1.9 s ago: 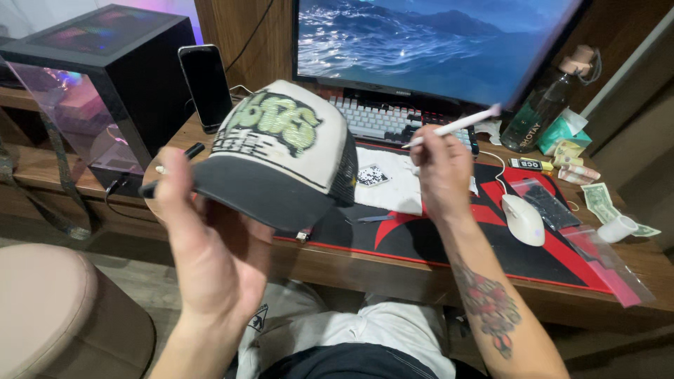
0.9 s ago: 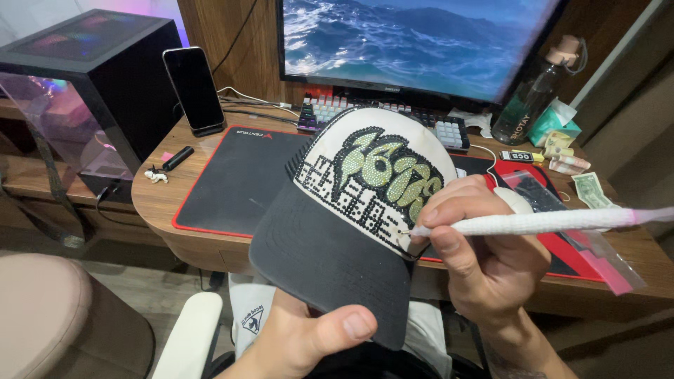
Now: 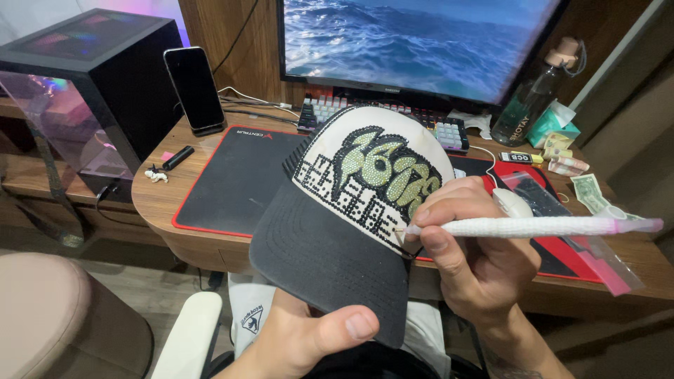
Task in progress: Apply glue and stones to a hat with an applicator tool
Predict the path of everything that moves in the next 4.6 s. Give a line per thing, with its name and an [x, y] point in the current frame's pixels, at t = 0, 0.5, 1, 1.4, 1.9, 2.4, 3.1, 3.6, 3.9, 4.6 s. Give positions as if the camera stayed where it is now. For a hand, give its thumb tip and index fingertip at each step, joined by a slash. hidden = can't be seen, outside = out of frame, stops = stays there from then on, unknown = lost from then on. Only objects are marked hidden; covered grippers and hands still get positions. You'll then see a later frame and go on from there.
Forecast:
black and white rhinestone cap: [353, 219] [354, 221] [353, 221] [352, 220] [351, 180] [301, 144] [254, 126] [257, 125] stops
white applicator pen with pink end: [535, 227] [540, 235] [538, 231] [536, 230] [575, 178] [449, 134] [388, 139] [378, 141] [374, 142] [384, 138]
left hand: [367, 319]/[366, 233] [371, 326]/[372, 233] [372, 327]/[373, 234] [374, 327]/[384, 235] [373, 283]/[363, 225] [324, 217]/[301, 169] [279, 186]/[251, 140] [281, 188]/[256, 141] [281, 188]/[257, 142] [287, 186]/[265, 151]
right hand: [431, 232]/[425, 222] [433, 238]/[426, 229] [430, 234]/[424, 226] [428, 233]/[423, 224] [512, 173]/[501, 170] [412, 135]/[410, 135] [362, 150]/[364, 153] [350, 153]/[353, 156] [349, 158]/[351, 159] [357, 150]/[357, 148]

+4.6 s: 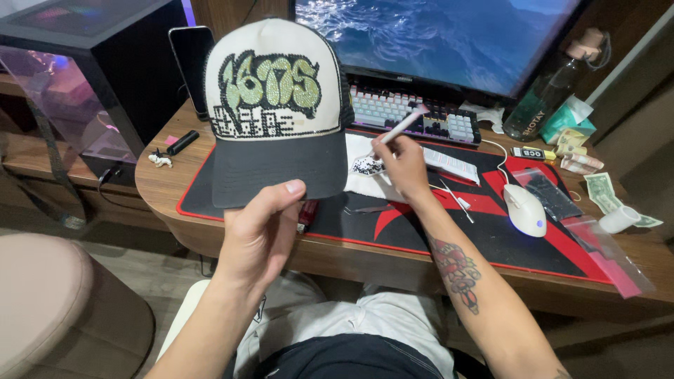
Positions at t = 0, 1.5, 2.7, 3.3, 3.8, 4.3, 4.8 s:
black and white rhinestone cap: [278, 113] [374, 176] [373, 177] [371, 167] [346, 145] [309, 132] [280, 119]
white applicator pen with pink end: [398, 128] [523, 197] [518, 199] [537, 162] [490, 124] [417, 123] [402, 127]
left hand: [304, 177]/[282, 138] [404, 279]/[388, 202] [404, 278]/[388, 198] [375, 255]/[361, 191] [348, 224]/[330, 180] [317, 204]/[300, 178] [294, 173]/[286, 173]
right hand: [370, 140]/[369, 138] [440, 191]/[438, 186] [436, 190]/[433, 187] [477, 164]/[470, 163] [461, 119]/[456, 123] [380, 126]/[382, 127] [377, 139]/[378, 140]

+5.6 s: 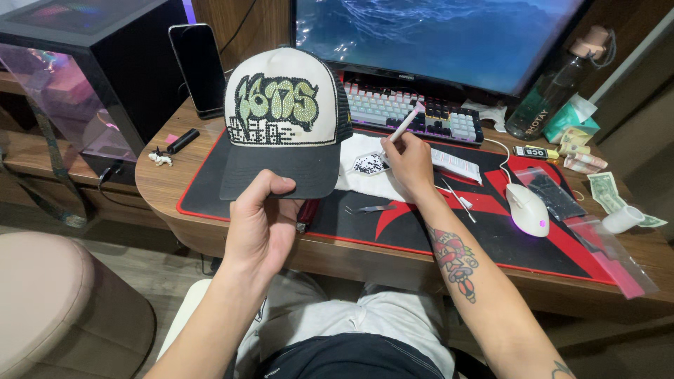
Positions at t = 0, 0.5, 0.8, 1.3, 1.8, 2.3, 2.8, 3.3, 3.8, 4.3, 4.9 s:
white applicator pen with pink end: [403, 126] [388, 132] [384, 133] [383, 133] [385, 147] hidden hidden hidden [400, 144] [405, 130] [390, 131]
left hand: [297, 177]/[285, 185] [297, 177]/[286, 185] [298, 177]/[283, 183] [298, 177]/[283, 185] [297, 176]/[283, 183] [298, 176]/[283, 177] [298, 176]/[284, 174] [296, 180]/[286, 171] stops
right hand: [377, 139]/[380, 141] [361, 147]/[363, 149] [356, 149]/[359, 150] [355, 147]/[357, 151] [350, 179]/[381, 150] [346, 174]/[378, 145] [350, 173]/[384, 144] [354, 175]/[385, 143] [371, 142]/[402, 116] [372, 133]/[372, 134] [362, 145]/[367, 147]

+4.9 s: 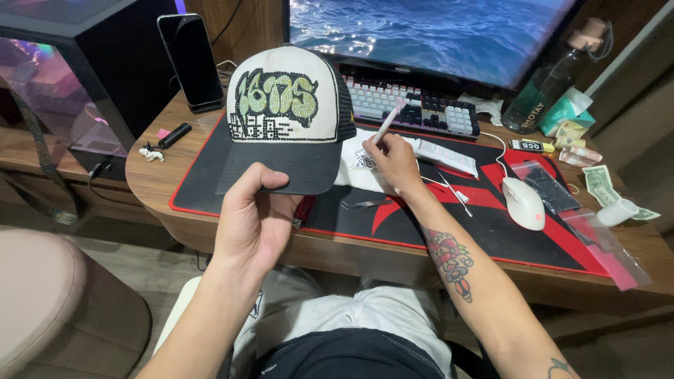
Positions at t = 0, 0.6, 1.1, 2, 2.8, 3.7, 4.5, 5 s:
black and white rhinestone cap: [285, 120] [291, 126] [343, 156] [377, 176] [376, 174] [373, 174] [333, 137] [306, 130]
white applicator pen with pink end: [385, 124] [415, 113] [507, 113] [536, 208] [530, 211] [548, 190] [477, 125] [421, 119]
left hand: [286, 177]/[280, 162] [295, 181]/[287, 172] [355, 207]/[338, 178] [411, 280]/[392, 198] [413, 280]/[397, 197] [404, 272]/[385, 198] [349, 208]/[327, 165] [328, 197]/[308, 163]
right hand: [357, 138]/[363, 140] [379, 121]/[377, 122] [522, 100]/[508, 107] [446, 196]/[439, 196] [438, 197]/[433, 194] [455, 184]/[450, 184] [440, 123]/[436, 126] [385, 117]/[386, 119]

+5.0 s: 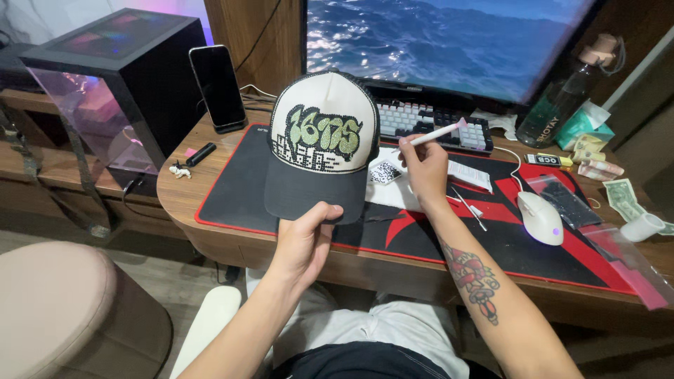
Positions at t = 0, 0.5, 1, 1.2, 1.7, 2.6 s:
black and white rhinestone cap: [321, 147] [305, 143] [305, 144] [320, 149] [369, 169] [372, 175]
white applicator pen with pink end: [432, 136] [421, 143] [424, 143] [446, 150] [489, 179] [487, 201]
left hand: [341, 210]/[322, 178] [332, 206]/[315, 183] [339, 206]/[320, 184] [355, 213]/[335, 188] [397, 250]/[382, 209] [405, 260]/[386, 203]
right hand: [397, 134]/[398, 136] [388, 145]/[390, 146] [392, 145]/[393, 145] [410, 150]/[408, 151] [428, 178]/[428, 173] [414, 194]/[418, 186]

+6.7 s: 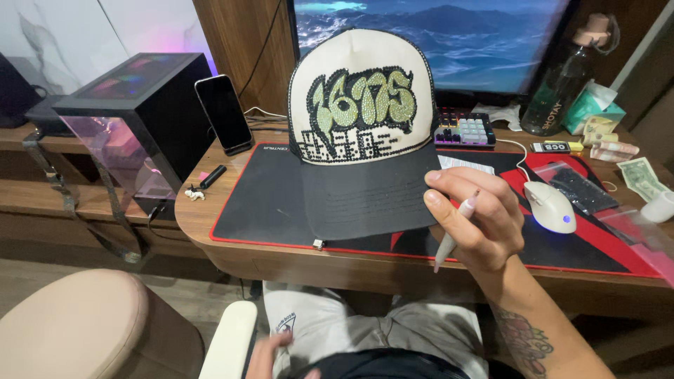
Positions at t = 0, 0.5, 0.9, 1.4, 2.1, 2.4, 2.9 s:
black and white rhinestone cap: [364, 132] [363, 136] [342, 127] [266, 123] [304, 131] [320, 142] [354, 169]
white applicator pen with pink end: [455, 230] [438, 220] [424, 227] [435, 216] [422, 216] stops
glue tube: [464, 166] [464, 166] [464, 166] [464, 166] [440, 166] [461, 112] [513, 162]
left hand: [326, 362]/[295, 321] [377, 238]/[366, 190] [348, 195]/[341, 160] [270, 194]/[272, 149] [242, 151]/[279, 123] [313, 185]/[311, 145] [343, 213]/[344, 174]
right hand: [443, 203]/[427, 200] [457, 213]/[427, 200] [412, 211]/[420, 183] [454, 213]/[438, 205] [439, 182]/[433, 161] [459, 130]/[475, 86] [577, 159]/[593, 88]

